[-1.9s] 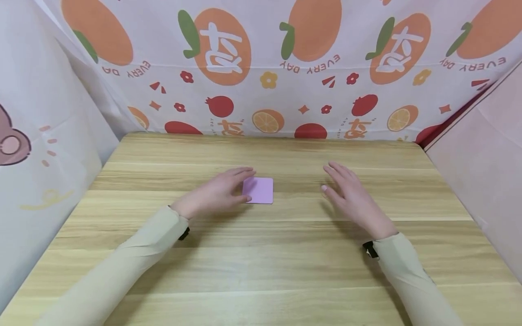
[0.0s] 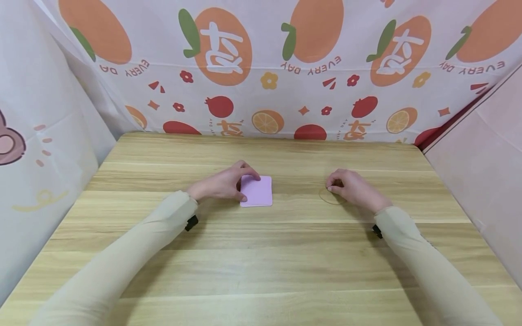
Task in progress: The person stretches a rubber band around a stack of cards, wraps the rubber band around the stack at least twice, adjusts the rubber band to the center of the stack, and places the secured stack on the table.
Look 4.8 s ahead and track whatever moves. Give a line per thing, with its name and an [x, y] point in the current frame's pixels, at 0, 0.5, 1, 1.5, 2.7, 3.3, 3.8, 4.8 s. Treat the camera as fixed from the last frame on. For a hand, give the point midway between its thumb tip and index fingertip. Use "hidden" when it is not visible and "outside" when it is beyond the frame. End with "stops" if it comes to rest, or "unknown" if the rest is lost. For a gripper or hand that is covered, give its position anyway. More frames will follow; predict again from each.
stack of pink cards: [256, 191] [257, 192] [258, 193] [259, 192] [262, 186] [265, 182] [268, 183] [274, 182]
tan rubber band: [330, 196] [330, 196] [331, 196] [328, 194] [314, 187] [296, 182] [289, 179] [287, 178]
left hand: [239, 190] [237, 189] [237, 188] [238, 186] [239, 180] [242, 177] [246, 177] [251, 172]
right hand: [316, 189] [316, 188] [317, 187] [314, 179] [300, 177] [284, 172] [276, 170] [271, 171]

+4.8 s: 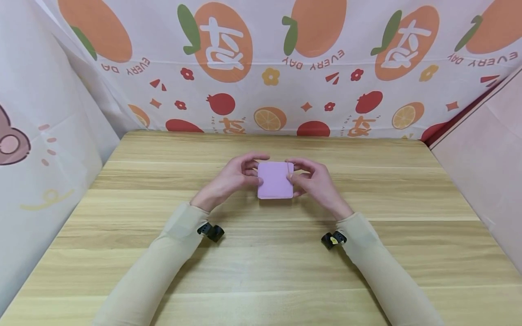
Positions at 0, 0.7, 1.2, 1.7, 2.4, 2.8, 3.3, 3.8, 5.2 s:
stack of pink cards: [276, 180] [278, 177] [276, 171] [269, 160] [260, 155] [262, 157] [260, 157] [266, 158] [279, 178]
tan rubber band: [289, 176] [291, 173] [288, 169] [280, 163] [272, 162] [277, 156] [273, 160] [279, 162] [289, 184]
left hand: [252, 169] [253, 180] [252, 174] [244, 165] [238, 162] [240, 162] [238, 161] [243, 163] [254, 179]
right hand: [273, 169] [275, 168] [270, 176] [264, 188] [255, 180] [270, 160] [269, 166] [275, 169] [274, 173]

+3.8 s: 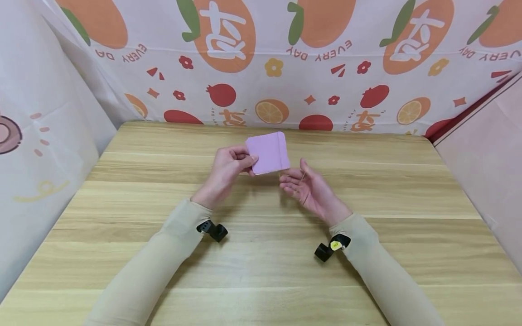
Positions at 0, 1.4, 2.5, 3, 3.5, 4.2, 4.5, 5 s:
stack of pink cards: [268, 153] [281, 175] [269, 161] [268, 163] [267, 164] [274, 170] [277, 172] [280, 177]
tan rubber band: [281, 158] [291, 180] [280, 163] [280, 164] [279, 165] [285, 170] [288, 172] [292, 179]
left hand: [243, 158] [255, 175] [244, 164] [242, 166] [243, 166] [249, 174] [251, 177] [254, 182]
right hand: [277, 165] [275, 169] [267, 177] [270, 172] [272, 170] [281, 163] stops

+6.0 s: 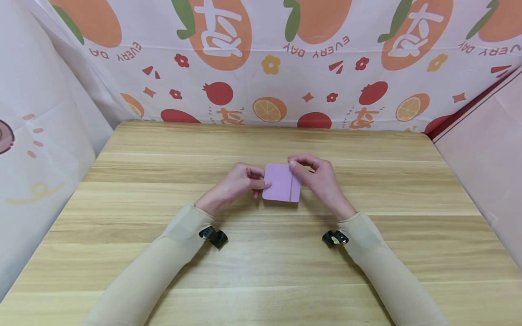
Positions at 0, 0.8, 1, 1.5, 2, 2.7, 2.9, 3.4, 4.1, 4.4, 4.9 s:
stack of pink cards: [281, 183] [269, 162] [268, 161] [269, 162] [271, 163] [274, 165] [274, 166] [278, 173] [281, 178] [282, 184] [284, 185]
tan rubber band: [291, 183] [279, 161] [278, 160] [279, 161] [280, 162] [281, 165] [280, 165] [285, 174] [288, 180] [288, 185] [290, 185]
left hand: [256, 185] [244, 167] [243, 165] [245, 165] [245, 165] [249, 167] [249, 168] [252, 176] [256, 182] [257, 186] [259, 188]
right hand: [277, 163] [275, 165] [272, 172] [268, 180] [266, 182] [263, 184] [265, 181] [270, 171] [278, 162] [275, 166] [274, 164]

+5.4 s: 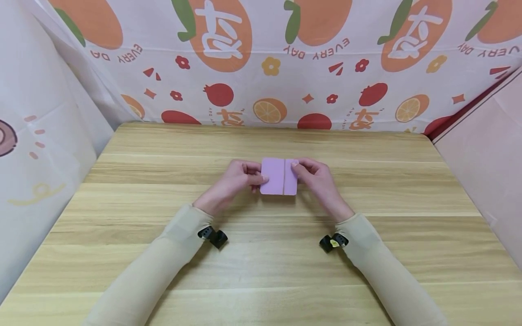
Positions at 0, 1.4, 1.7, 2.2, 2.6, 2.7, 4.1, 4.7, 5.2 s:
stack of pink cards: [279, 177] [273, 166] [274, 165] [273, 165] [273, 164] [277, 166] [282, 178] [284, 185] [287, 186]
tan rubber band: [285, 177] [278, 166] [279, 165] [278, 164] [278, 164] [279, 166] [284, 179] [287, 186] [288, 187]
left hand: [254, 180] [249, 169] [250, 168] [248, 167] [249, 168] [251, 168] [257, 181] [260, 187] [263, 187]
right hand: [278, 164] [265, 184] [265, 184] [264, 183] [264, 183] [263, 184] [277, 162] [275, 166] [275, 166]

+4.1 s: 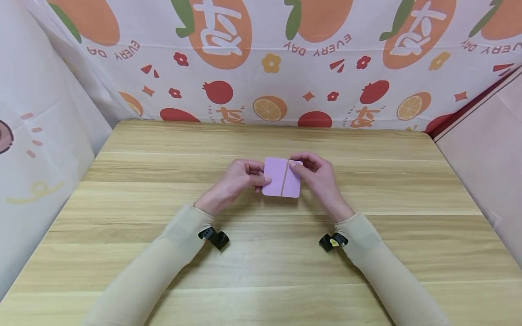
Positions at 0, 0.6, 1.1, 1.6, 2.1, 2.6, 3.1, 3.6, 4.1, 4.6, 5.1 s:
left hand: [257, 180] [260, 186] [263, 186] [256, 177] [253, 174] [256, 169] [256, 175] [256, 178] [257, 178] [260, 179] [258, 183]
right hand: [277, 161] [276, 165] [276, 165] [278, 160] [272, 181] [275, 179] [275, 178] [273, 178] [274, 178] [278, 177] [274, 180]

